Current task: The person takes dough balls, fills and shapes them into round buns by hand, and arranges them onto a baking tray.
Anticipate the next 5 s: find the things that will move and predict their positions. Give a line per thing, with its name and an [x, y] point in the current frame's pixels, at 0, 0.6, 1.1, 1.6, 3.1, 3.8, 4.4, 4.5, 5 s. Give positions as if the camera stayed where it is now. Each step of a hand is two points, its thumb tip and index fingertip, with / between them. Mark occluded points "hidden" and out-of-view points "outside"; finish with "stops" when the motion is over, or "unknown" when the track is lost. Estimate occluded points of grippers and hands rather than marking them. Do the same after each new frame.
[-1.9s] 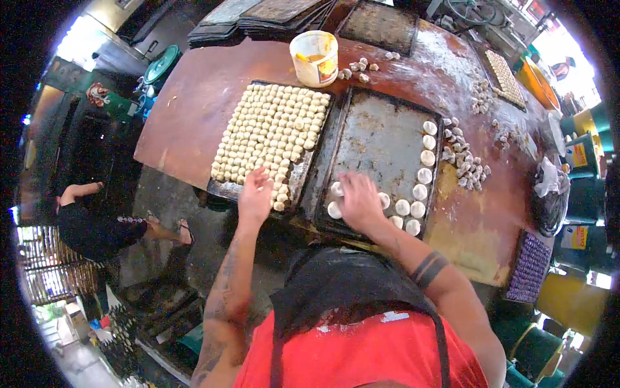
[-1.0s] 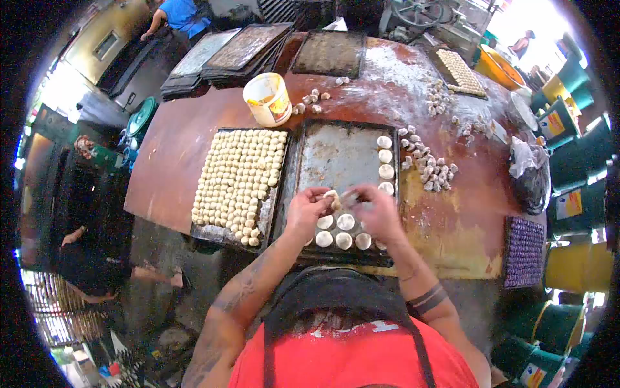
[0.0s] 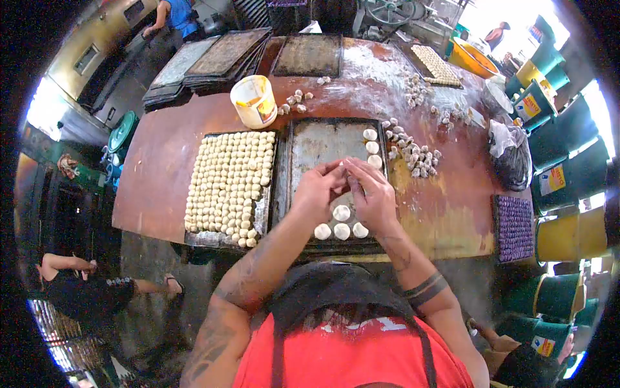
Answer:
pale dough ball: [346, 173] [360, 177] [359, 187] [358, 195] stops
pale dough ball: hidden hidden hidden [241, 228] [353, 179] stops
pale dough ball: hidden hidden hidden hidden hidden hidden [244, 211] [241, 212] [320, 175]
floured brown filling piece: hidden hidden hidden hidden hidden hidden hidden [413, 154] [326, 178]
left hand: [343, 169]/[343, 162] [361, 187]/[352, 176] [327, 222]/[320, 210] [252, 233]/[246, 232] [353, 181]/[350, 173] [346, 203]/[339, 173] [250, 216]/[247, 214] [245, 218]/[242, 216] [322, 181]/[321, 171]
right hand: [347, 187]/[347, 167] [360, 192]/[366, 176] [355, 219]/[353, 197] [412, 162]/[411, 160] [350, 189]/[352, 164] [362, 180]/[361, 172] [400, 159]/[397, 151] [404, 164]/[404, 156] [324, 182]/[324, 172]

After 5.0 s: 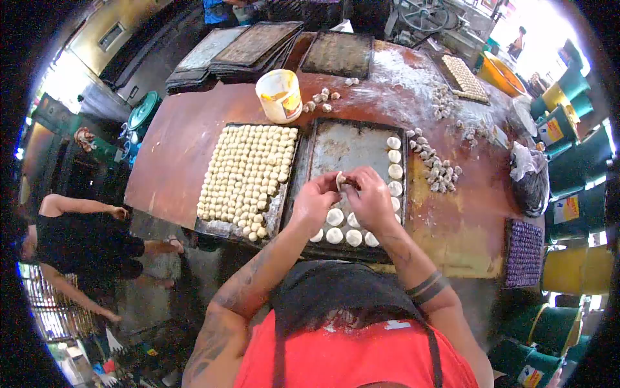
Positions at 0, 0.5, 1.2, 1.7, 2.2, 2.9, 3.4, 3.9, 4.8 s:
pale dough ball: [340, 180] [369, 169] [387, 192] [377, 168] stops
pale dough ball: hidden hidden hidden hidden [284, 175] [353, 180] [371, 168] [378, 178] [377, 152]
floured brown filling piece: [346, 184] [368, 179] hidden hidden hidden hidden hidden hidden hidden
floured brown filling piece: hidden hidden hidden hidden [434, 165] [358, 182] hidden hidden hidden
left hand: [341, 186]/[341, 176] [359, 172]/[362, 165] [381, 196]/[383, 191] [367, 195]/[358, 179] [292, 182]/[292, 179] [356, 181]/[355, 174] [367, 176]/[365, 165] [383, 175]/[383, 171] [334, 186]/[334, 182]
right hand: [343, 188]/[344, 178] [370, 175]/[370, 166] [368, 197]/[378, 187] [380, 171]/[383, 162] [431, 173]/[430, 168] [358, 186]/[360, 173] [377, 170]/[379, 161] [366, 192]/[368, 173] [395, 151]/[392, 141]

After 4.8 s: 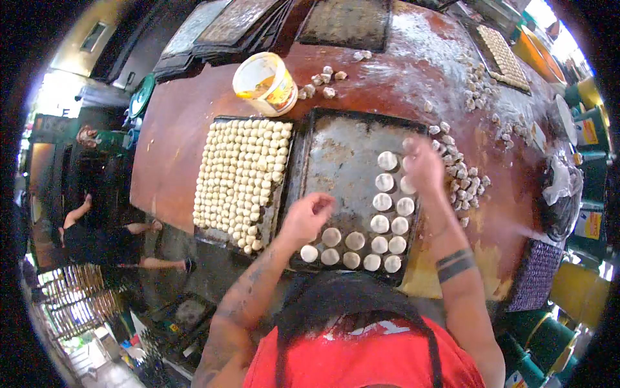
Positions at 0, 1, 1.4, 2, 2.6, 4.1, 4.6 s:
pale dough ball: hidden [354, 232] [369, 239] [395, 208] [391, 138] [387, 153] [387, 153]
pale dough ball: hidden hidden hidden hidden hidden [361, 232] [355, 243]
left hand: [329, 208]/[330, 200] [352, 217]/[354, 200] [362, 216]/[361, 204] [383, 207]/[385, 197] [347, 192]/[344, 171] [360, 232]/[364, 214] [355, 235]/[352, 218]
right hand: [411, 160]/[409, 145] [360, 227]/[365, 205] [380, 208]/[382, 195] [368, 207]/[381, 192] [384, 151]/[387, 133] [372, 232]/[378, 212] [372, 233]/[372, 220]

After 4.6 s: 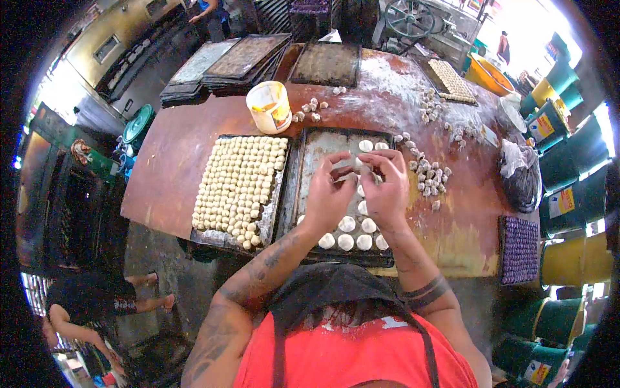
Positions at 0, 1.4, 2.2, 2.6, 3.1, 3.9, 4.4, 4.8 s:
pale dough ball: [356, 167] [347, 207] stops
pale dough ball: hidden hidden [340, 184] [356, 176] [326, 180] [328, 203] stops
pale dough ball: hidden hidden hidden hidden hidden hidden [263, 206] [313, 196]
floured brown filling piece: hidden hidden [344, 189] [357, 182] hidden hidden hidden hidden
left hand: [354, 171]/[350, 160] [289, 206]/[288, 204] [340, 189]/[339, 179] [349, 179]/[350, 174] [332, 181]/[331, 174] [310, 215]/[298, 196] [267, 210]/[267, 206] [314, 197]/[313, 191]
right hand: [366, 168]/[365, 156] [380, 197]/[382, 186] [343, 194]/[344, 182] [357, 179]/[356, 176] [333, 195]/[332, 180] [333, 205]/[332, 195] [412, 170]/[412, 160] [361, 197]/[363, 188]

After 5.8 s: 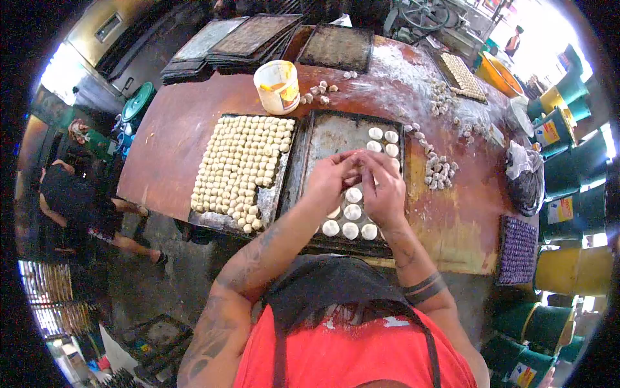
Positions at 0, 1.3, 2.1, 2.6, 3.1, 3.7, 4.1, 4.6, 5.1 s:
pale dough ball: [359, 165] [312, 189] stops
pale dough ball: hidden hidden [346, 183] [377, 169] [356, 170] [352, 190] [356, 174] stops
pale dough ball: hidden hidden hidden hidden hidden hidden hidden [276, 185] [337, 177]
floured brown filling piece: hidden hidden [351, 186] [376, 175] hidden hidden hidden hidden hidden
floured brown filling piece: hidden hidden hidden hidden hidden hidden hidden [435, 173] [346, 179]
left hand: [357, 159]/[359, 154] [264, 181]/[268, 179] [347, 184]/[348, 178] [366, 175]/[368, 169] [349, 166]/[352, 161] [352, 191]/[352, 186] [339, 197]/[335, 181] [279, 185]/[280, 183] [336, 176]/[335, 169]
right hand: [366, 172]/[361, 160] [346, 178]/[342, 171] [351, 192]/[352, 180] [378, 171]/[374, 166] [367, 181]/[363, 164] [349, 202]/[354, 192] [362, 176]/[361, 164] [431, 179]/[431, 174] [348, 183]/[350, 173]

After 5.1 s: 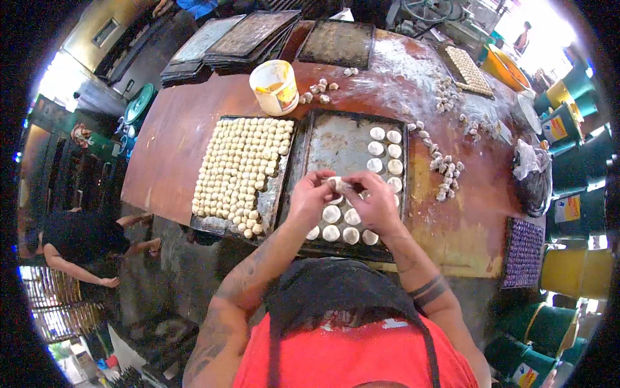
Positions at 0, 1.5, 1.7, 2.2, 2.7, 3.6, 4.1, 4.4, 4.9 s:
pale dough ball: [335, 182] [354, 186] [353, 170] [356, 162] stops
pale dough ball: hidden hidden hidden hidden [263, 169] [362, 162] [348, 161] [369, 173] [358, 146]
floured brown filling piece: hidden hidden hidden hidden [446, 151] [361, 169] hidden hidden hidden
left hand: [334, 182]/[333, 174] [349, 188]/[348, 182] [342, 186]/[338, 168] [329, 194]/[328, 189] [268, 173]/[270, 170] [350, 170]/[354, 162] [351, 163]/[346, 154] [362, 173]/[368, 174] [351, 171]/[343, 148]
right hand: [345, 191]/[348, 181] [350, 199]/[357, 182] [356, 170]/[359, 165] [383, 151]/[383, 147] [445, 152]/[445, 148] [361, 168]/[359, 156] [358, 174]/[358, 157] [358, 181]/[362, 167] [362, 148]/[363, 140]

